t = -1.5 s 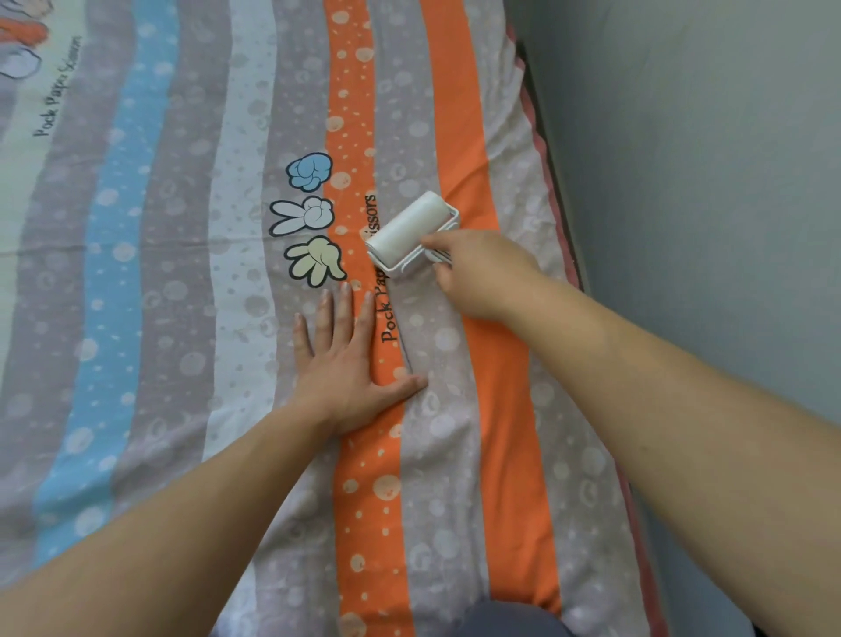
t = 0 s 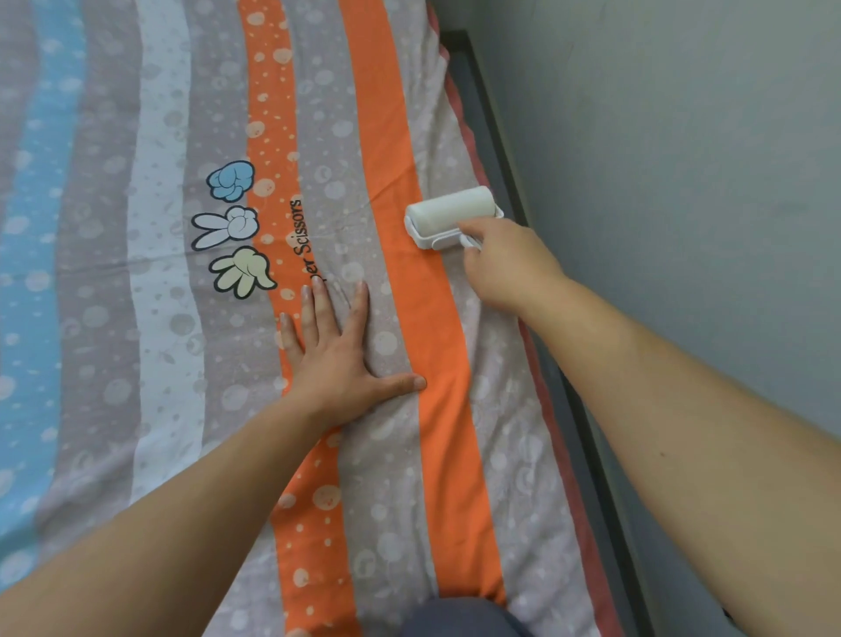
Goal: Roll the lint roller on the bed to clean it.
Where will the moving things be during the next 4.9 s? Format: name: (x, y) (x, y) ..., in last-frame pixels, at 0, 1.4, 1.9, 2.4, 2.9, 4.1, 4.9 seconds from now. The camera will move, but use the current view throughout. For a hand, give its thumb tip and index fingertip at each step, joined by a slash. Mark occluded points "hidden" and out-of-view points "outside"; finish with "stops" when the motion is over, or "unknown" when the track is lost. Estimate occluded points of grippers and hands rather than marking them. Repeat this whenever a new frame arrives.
white lint roller: (452, 214) (406, 284) (488, 410) (543, 492) (360, 362) (540, 568) (412, 496)
left hand: (429, 378)/(358, 274) (390, 463)/(318, 368) (397, 467)/(322, 371) (398, 479)/(338, 375) (383, 504)/(280, 409) (380, 553)/(286, 421) (342, 546)/(251, 430)
right hand: (478, 253)/(455, 243) (431, 333)/(417, 295) (523, 471)/(500, 427) (595, 552)/(559, 499) (406, 421)/(375, 365) outside/(556, 573) (447, 558)/(424, 494)

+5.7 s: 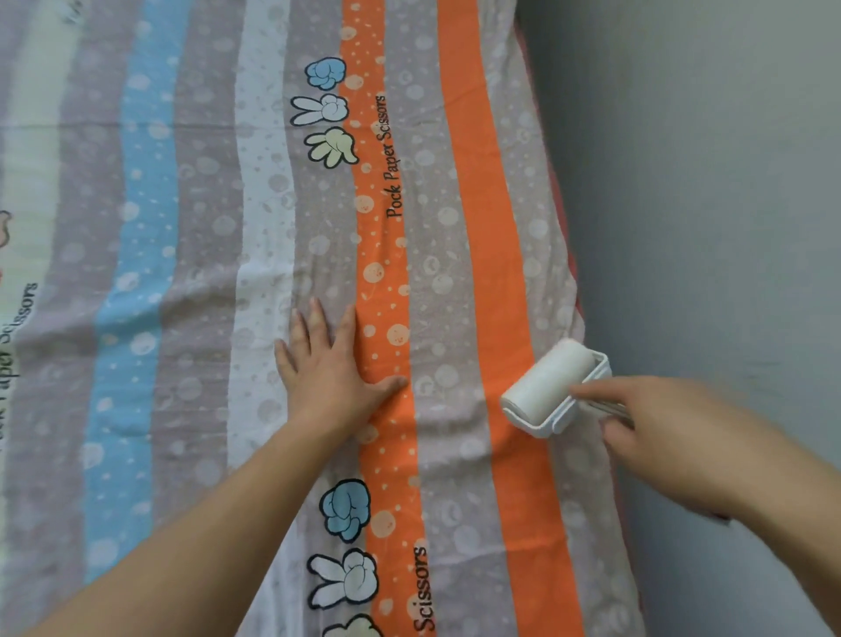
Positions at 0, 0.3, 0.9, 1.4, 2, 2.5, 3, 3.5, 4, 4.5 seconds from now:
white lint roller: (552, 385) (382, 223) (461, 335) (505, 375) (326, 255) (407, 342) (448, 370) (291, 235) (387, 351) (365, 333)
left hand: (407, 373)/(345, 296) (406, 379)/(317, 303) (404, 400)/(323, 314) (412, 406)/(324, 318) (354, 402)/(252, 337) (353, 404)/(253, 337) (354, 403)/(255, 336) (350, 403)/(255, 334) (337, 423)/(247, 340) (326, 422)/(244, 342)
right hand: (607, 421)/(558, 389) (410, 275)/(393, 259) (491, 376)/(460, 337) (546, 411)/(506, 376) (358, 295)/(337, 273) (438, 384)/(413, 342) (493, 401)/(459, 379) (318, 275)/(311, 268) (414, 390)/(393, 354) (400, 369)/(372, 332)

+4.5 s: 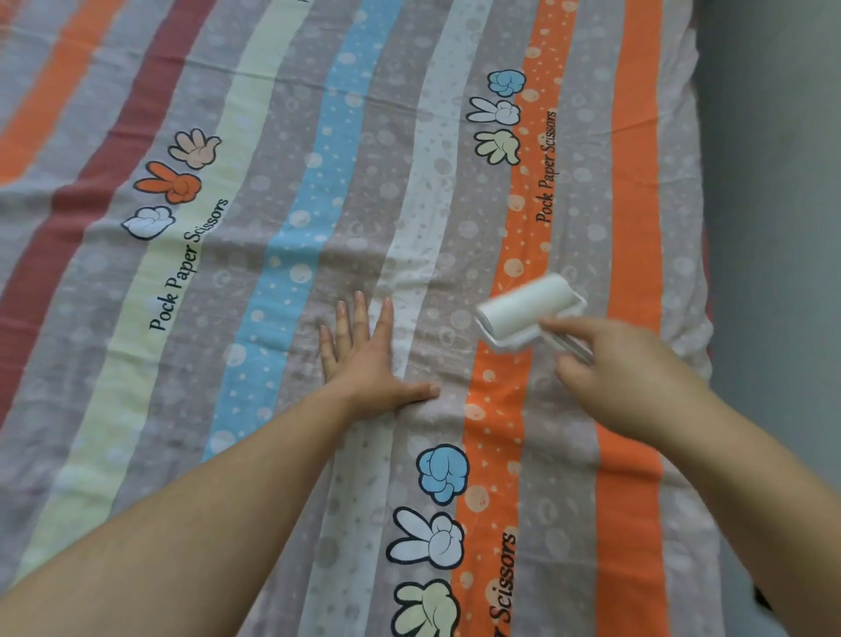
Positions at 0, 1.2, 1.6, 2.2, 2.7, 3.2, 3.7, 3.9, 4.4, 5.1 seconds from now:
white lint roller: (528, 309) (461, 344) (483, 384) (349, 195) (401, 301) (446, 381) (316, 190) (334, 232) (384, 344) (288, 197)
left hand: (442, 389)/(385, 295) (365, 383)/(334, 283) (363, 383)/(333, 284) (339, 365)/(306, 265) (328, 381)/(305, 276) (327, 392)/(305, 288) (307, 361)/(273, 272) (301, 366)/(266, 280) (294, 382)/(276, 294) (238, 319)/(235, 265)
right hand: (558, 350)/(532, 311) (487, 392)/(472, 353) (511, 436)/(492, 397) (367, 229)/(363, 201) (424, 342)/(414, 309) (480, 422)/(461, 386) (335, 231)/(331, 210) (350, 272)/(346, 243) (405, 384)/(395, 346) (308, 239)/(303, 209)

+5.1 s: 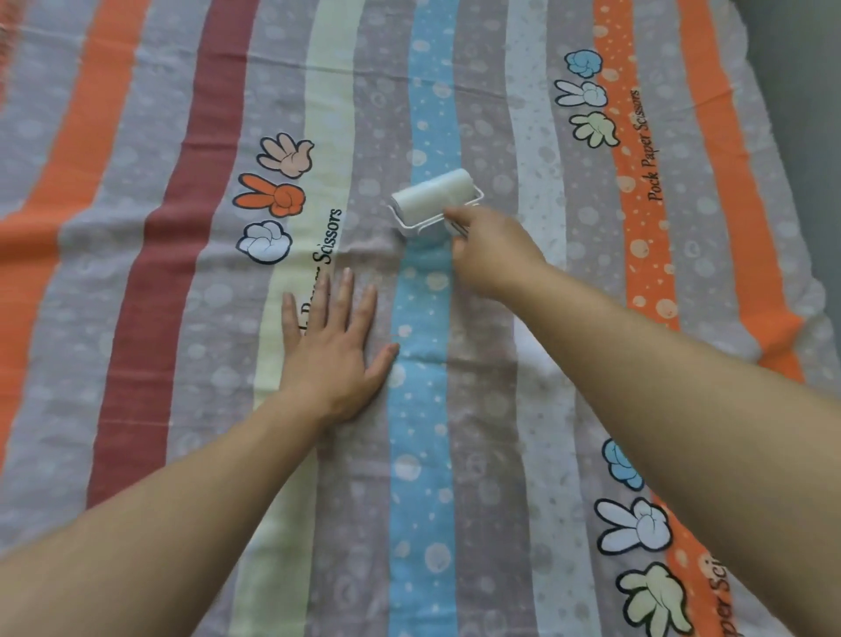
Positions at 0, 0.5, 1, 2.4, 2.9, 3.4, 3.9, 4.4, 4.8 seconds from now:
white lint roller: (434, 200) (498, 322) (558, 374) (485, 364) (356, 191) (364, 275) (412, 351) (214, 170) (282, 269)
left hand: (392, 335)/(368, 278) (398, 375)/(355, 308) (414, 403)/(366, 330) (364, 389)/(306, 296) (304, 342)/(256, 246) (289, 358)/(229, 254) (257, 393)/(223, 296) (222, 379)/(166, 279) (222, 380)/(165, 278)
right hand: (464, 242)/(443, 211) (530, 360)/(505, 323) (606, 412)/(563, 372) (523, 399)/(490, 370) (388, 231)/(370, 195) (385, 317)/(374, 282) (448, 396)/(426, 355) (244, 213)/(233, 185) (305, 310)/(293, 277)

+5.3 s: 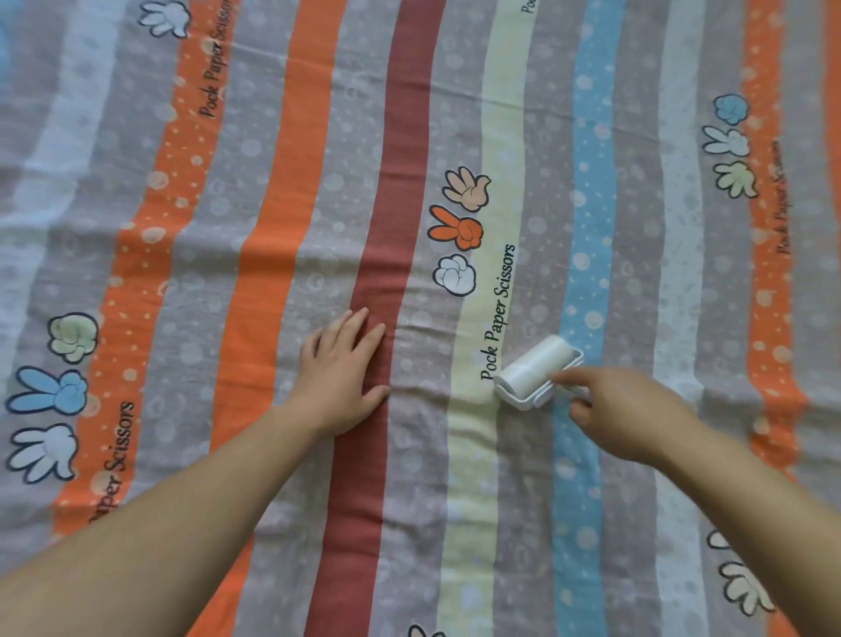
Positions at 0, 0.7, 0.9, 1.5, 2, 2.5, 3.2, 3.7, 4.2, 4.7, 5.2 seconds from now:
white lint roller: (537, 370) (391, 235) (423, 292) (475, 372) (376, 219) (357, 265) (409, 368) (241, 171) (303, 300) (338, 373) (165, 174)
left hand: (392, 383)/(379, 315) (367, 377)/(315, 282) (366, 379)/(319, 284) (374, 394)/(333, 303) (301, 361)/(261, 268) (296, 370)/(254, 275) (292, 368)/(263, 288) (238, 354)/(203, 269) (238, 373)/(201, 271) (238, 384)/(201, 289) (146, 363)/(103, 259)
right hand: (575, 396)/(547, 369) (409, 276)/(398, 247) (443, 332)/(431, 297) (501, 411)/(483, 371) (393, 264)/(388, 229) (370, 300)/(366, 271) (434, 404)/(422, 369) (259, 214)/(254, 190) (316, 340)/(311, 302) (357, 401)/(348, 371) (184, 220)/(184, 186)

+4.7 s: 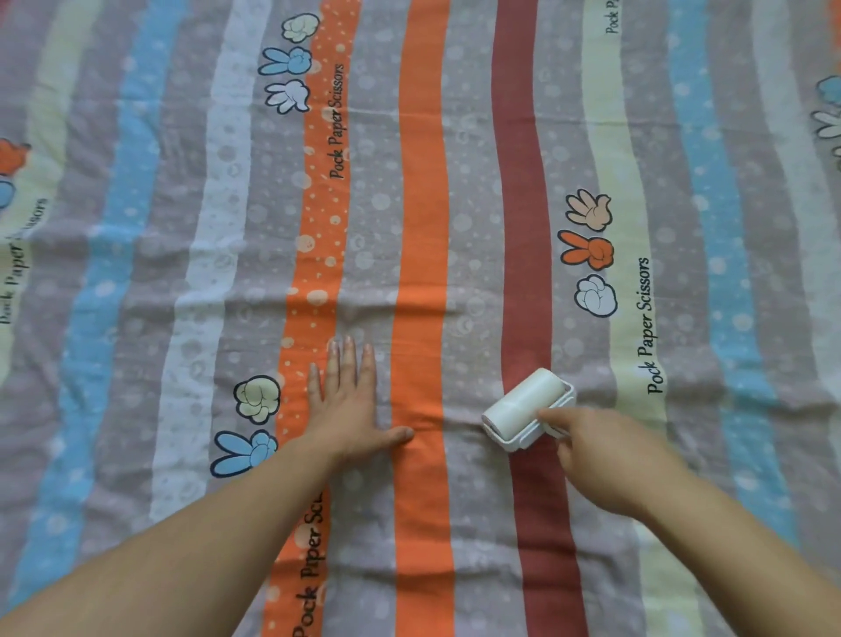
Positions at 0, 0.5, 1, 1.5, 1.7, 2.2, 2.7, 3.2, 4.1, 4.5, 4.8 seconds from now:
white lint roller: (527, 407) (339, 239) (388, 330) (437, 405) (388, 346) (269, 252) (330, 361) (343, 386) (236, 329) (265, 391) (156, 286)
left hand: (415, 428)/(364, 339) (330, 417)/(277, 323) (330, 424)/(279, 326) (334, 438)/(283, 337) (309, 407)/(272, 329) (258, 416)/(209, 322) (249, 418)/(211, 324) (235, 393)/(213, 325) (194, 411)/(148, 320) (192, 417)/(149, 332) (141, 375)/(112, 320)
right hand: (561, 434)/(532, 404) (362, 279)/(351, 248) (405, 370)/(396, 333) (458, 439)/(445, 401) (418, 388)/(398, 349) (288, 293)/(282, 267) (346, 399)/(341, 362) (366, 408)/(356, 386) (245, 366)/(244, 332) (271, 421)/(276, 388) (174, 320)/(169, 290)

